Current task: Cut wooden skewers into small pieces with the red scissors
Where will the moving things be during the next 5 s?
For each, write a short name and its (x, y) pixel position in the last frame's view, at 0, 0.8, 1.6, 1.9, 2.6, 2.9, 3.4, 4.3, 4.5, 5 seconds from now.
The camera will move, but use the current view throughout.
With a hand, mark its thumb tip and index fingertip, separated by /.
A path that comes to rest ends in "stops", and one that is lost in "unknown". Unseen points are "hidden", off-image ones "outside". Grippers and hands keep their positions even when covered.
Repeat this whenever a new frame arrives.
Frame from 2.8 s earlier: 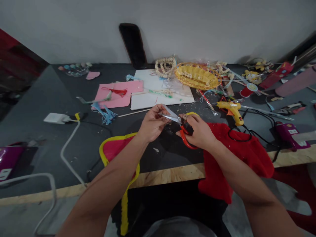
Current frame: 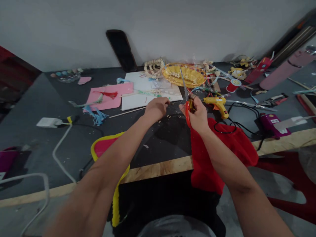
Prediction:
red and yellow handled scissors: (187, 99) (186, 99) (184, 101) (180, 104) (168, 118) (167, 118) (166, 119) stops
wooden skewer length: hidden hidden (154, 120) (153, 113) (155, 115) (153, 116) stops
left hand: (166, 107)/(170, 107) (168, 107)/(174, 105) (149, 121)/(152, 121) (153, 114)/(154, 114) (158, 117)/(158, 115) (158, 117)/(157, 117) (158, 117)/(157, 118) (157, 121)/(156, 119) (158, 123)/(156, 120) (157, 119)/(156, 118)
right hand: (180, 104)/(184, 95) (179, 106)/(184, 96) (177, 109)/(182, 99) (173, 114)/(177, 100) (166, 129)/(166, 113) (165, 130)/(166, 114) (163, 130)/(165, 115) (161, 132)/(164, 116) stops

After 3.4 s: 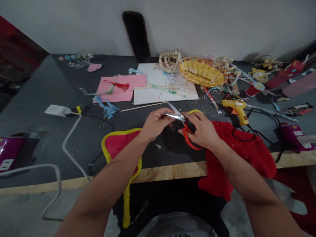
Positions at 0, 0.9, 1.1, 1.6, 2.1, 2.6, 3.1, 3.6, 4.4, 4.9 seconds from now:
left hand: (177, 117)/(175, 117) (175, 121)/(173, 118) (175, 123)/(174, 120) (176, 119)/(174, 117) (176, 123)/(174, 121) (177, 120)/(174, 117) (175, 123)/(175, 121) (177, 121)/(174, 119) (177, 120)/(175, 119) (174, 124)/(175, 122)

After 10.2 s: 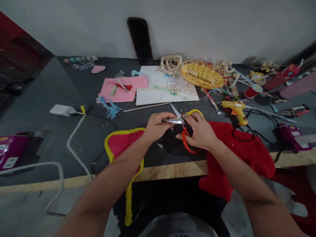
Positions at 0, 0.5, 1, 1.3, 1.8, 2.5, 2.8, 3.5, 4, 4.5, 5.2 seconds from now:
red and yellow handled scissors: (182, 121) (182, 121) (182, 121) (183, 121) (182, 121) (183, 120) (182, 122) (182, 121) (190, 119) (189, 126) (187, 122)
wooden skewer length: (175, 118) (175, 118) (175, 119) (176, 119) (175, 119) (175, 117) (175, 119) (175, 117) (170, 110) (174, 114) (175, 114)
left hand: (176, 124)/(176, 122) (176, 124)/(177, 123) (176, 125)/(176, 123) (176, 123)/(177, 123) (176, 123)/(176, 121) (177, 121)/(177, 120) (176, 125)/(177, 125) (178, 121)/(177, 121) (172, 112)/(173, 113) (177, 116)/(177, 118) (176, 117)/(178, 116)
right hand: (177, 136)/(181, 116) (178, 134)/(180, 117) (177, 137)/(181, 116) (179, 135)/(181, 116) (177, 136)/(181, 116) (178, 134)/(181, 116) (178, 137)/(180, 117) (178, 136)/(181, 116) (183, 132)/(186, 115) (183, 136)/(183, 123) (182, 136)/(184, 119)

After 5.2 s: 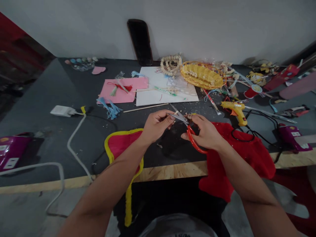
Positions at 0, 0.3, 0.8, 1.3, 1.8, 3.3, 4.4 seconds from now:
wooden skewer length: (175, 115) (175, 115) (175, 117) (175, 117) (175, 118) (174, 114) (166, 109)
left hand: (176, 117)/(178, 116) (178, 119)/(179, 119) (177, 119)/(177, 123) (177, 120)/(177, 119) (178, 121)/(177, 121) (175, 116)/(175, 124) (170, 110)/(172, 116)
right hand: (182, 136)/(184, 119) (181, 137)/(183, 120) (180, 137)/(182, 123) (179, 136)/(182, 119) (180, 134)/(181, 117) (179, 139)/(187, 130) (182, 133)/(190, 124)

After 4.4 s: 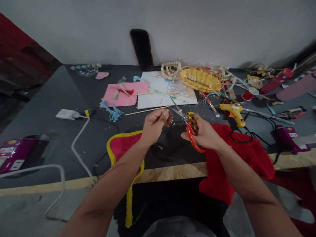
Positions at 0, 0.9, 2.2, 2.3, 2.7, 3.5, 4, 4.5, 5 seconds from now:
red and yellow handled scissors: (187, 120) (183, 121) (182, 120) (182, 120) (185, 117) (181, 121) (181, 121) (186, 116) (195, 109)
wooden skewer length: (166, 111) (176, 119) (171, 117) (170, 117) (169, 114) (169, 117) (169, 118) (169, 115) (168, 120)
left hand: (170, 112)/(172, 119) (174, 119)/(175, 119) (173, 117)/(168, 119) (173, 117)/(168, 119) (171, 115)/(167, 118) (171, 118)/(167, 118) (172, 120)/(168, 119) (173, 116)/(170, 119) (170, 121)/(174, 118)
right hand: (181, 135)/(189, 126) (186, 131)/(190, 117) (179, 130)/(186, 117) (178, 131)/(186, 118) (180, 130)/(188, 119) (178, 134)/(186, 122) (177, 133)/(185, 120) (181, 127)/(192, 124) (189, 119)/(198, 117)

